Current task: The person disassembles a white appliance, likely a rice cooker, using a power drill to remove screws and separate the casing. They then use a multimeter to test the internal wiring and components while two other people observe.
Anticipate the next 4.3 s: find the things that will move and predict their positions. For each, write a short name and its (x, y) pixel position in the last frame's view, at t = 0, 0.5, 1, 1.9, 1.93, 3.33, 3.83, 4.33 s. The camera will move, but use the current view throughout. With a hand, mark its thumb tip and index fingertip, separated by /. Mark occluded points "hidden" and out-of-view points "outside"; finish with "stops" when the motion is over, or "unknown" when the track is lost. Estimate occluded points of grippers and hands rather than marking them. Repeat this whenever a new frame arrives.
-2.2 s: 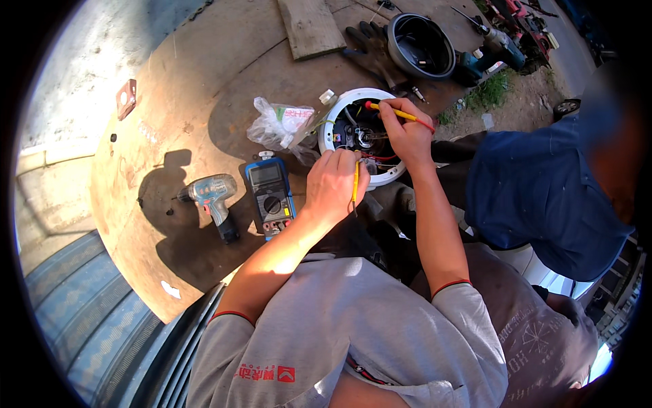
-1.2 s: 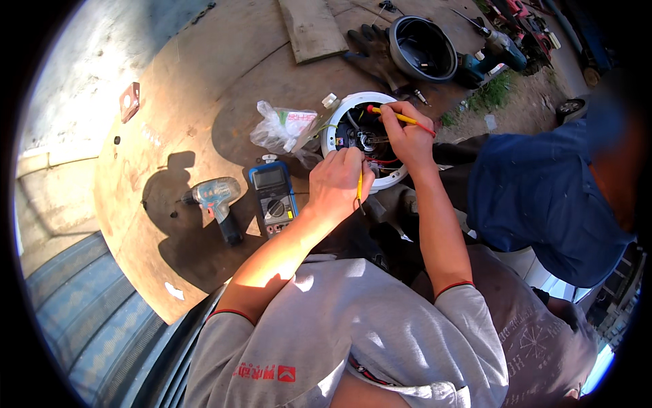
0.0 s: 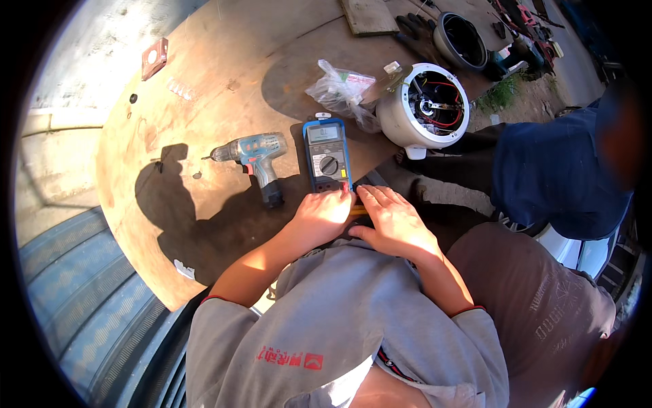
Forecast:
yellow test probe with red tip: (359, 209) (455, 154) (435, 149) (364, 175) (364, 176) (443, 157) (400, 163) (402, 168)
yellow test probe with black tip: (356, 213) (461, 156) (442, 153) (373, 177) (373, 178) (450, 160) (407, 166) (410, 171)
left hand: (349, 216)/(345, 201) (330, 173)/(316, 168) (327, 168)/(315, 168) (326, 161)/(314, 166) (327, 161)/(314, 167) (325, 165)/(313, 172) (323, 164)/(312, 168) (339, 166)/(325, 159)
right hand: (357, 223)/(369, 196) (444, 168)/(436, 177) (433, 164)/(421, 171) (368, 195)/(363, 208) (368, 195)/(363, 208) (441, 172)/(428, 177) (402, 180)/(390, 186) (399, 189)/(389, 188)

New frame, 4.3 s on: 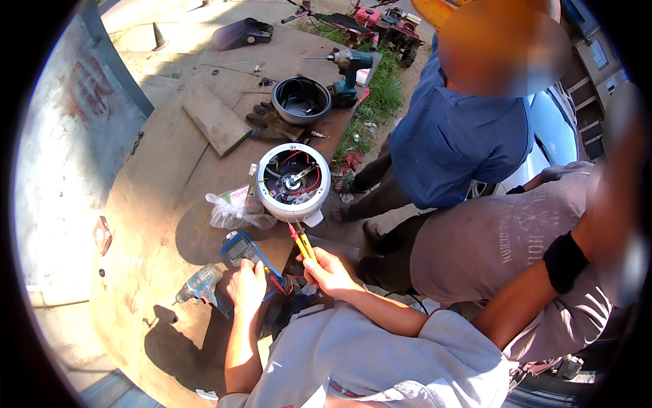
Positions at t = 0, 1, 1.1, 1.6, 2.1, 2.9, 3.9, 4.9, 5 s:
blue digital multimeter: (248, 260) (236, 251) (236, 251) (251, 261) (248, 261) (257, 299) outside (297, 398) outside
yellow test probe with red tip: (298, 243) (362, 219) (334, 235) (260, 267) (261, 268) (294, 294) hidden hidden hidden
yellow test probe with black tip: (306, 241) (356, 208) (329, 227) (261, 263) (259, 263) (286, 300) hidden hidden hidden
left hand: (260, 266)/(250, 266) (281, 234)/(265, 197) (270, 257)/(257, 233) (271, 282)/(246, 276) (270, 280)/(248, 273) (279, 326)/(256, 304) outside outside/(273, 400) outside
right hand: (304, 260)/(300, 263) (329, 205)/(324, 200) (313, 228)/(308, 228) (260, 272)/(271, 262) (266, 268)/(269, 256) (273, 303)/(269, 294) (332, 386)/(311, 360) (295, 389)/(302, 388) (292, 364)/(297, 357)

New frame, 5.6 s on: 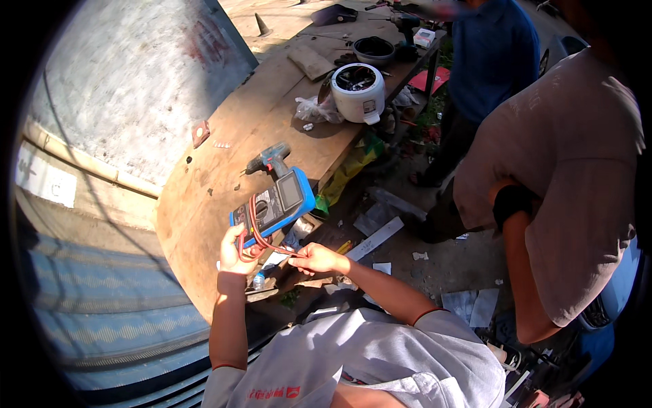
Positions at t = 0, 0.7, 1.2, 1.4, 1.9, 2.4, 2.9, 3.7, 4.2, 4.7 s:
blue digital multimeter: (272, 207) (284, 239) (267, 214) (255, 209) (256, 207) (258, 206) (258, 206) (258, 206) (258, 206) hidden
yellow test probe with red tip: hidden hidden (281, 227) (280, 224) (276, 217) (272, 209) (272, 209) hidden hidden hidden
left hand: (240, 225)/(253, 220) (272, 248)/(276, 245) (268, 231)/(276, 227) (261, 227)/(267, 223) (257, 227)/(267, 229) (280, 233)/(293, 242) (408, 272)/(423, 272) (328, 287)/(323, 283) (370, 241)/(366, 244) (416, 286)/(411, 285)
right hand: (290, 262)/(302, 270) (311, 240)/(316, 237) (287, 207)/(280, 208) (266, 199)/(262, 206) (265, 207)/(277, 192) (321, 223)/(331, 216) (417, 265)/(405, 259) (451, 316)/(445, 320) (462, 285)/(457, 289) (528, 270)/(523, 275)

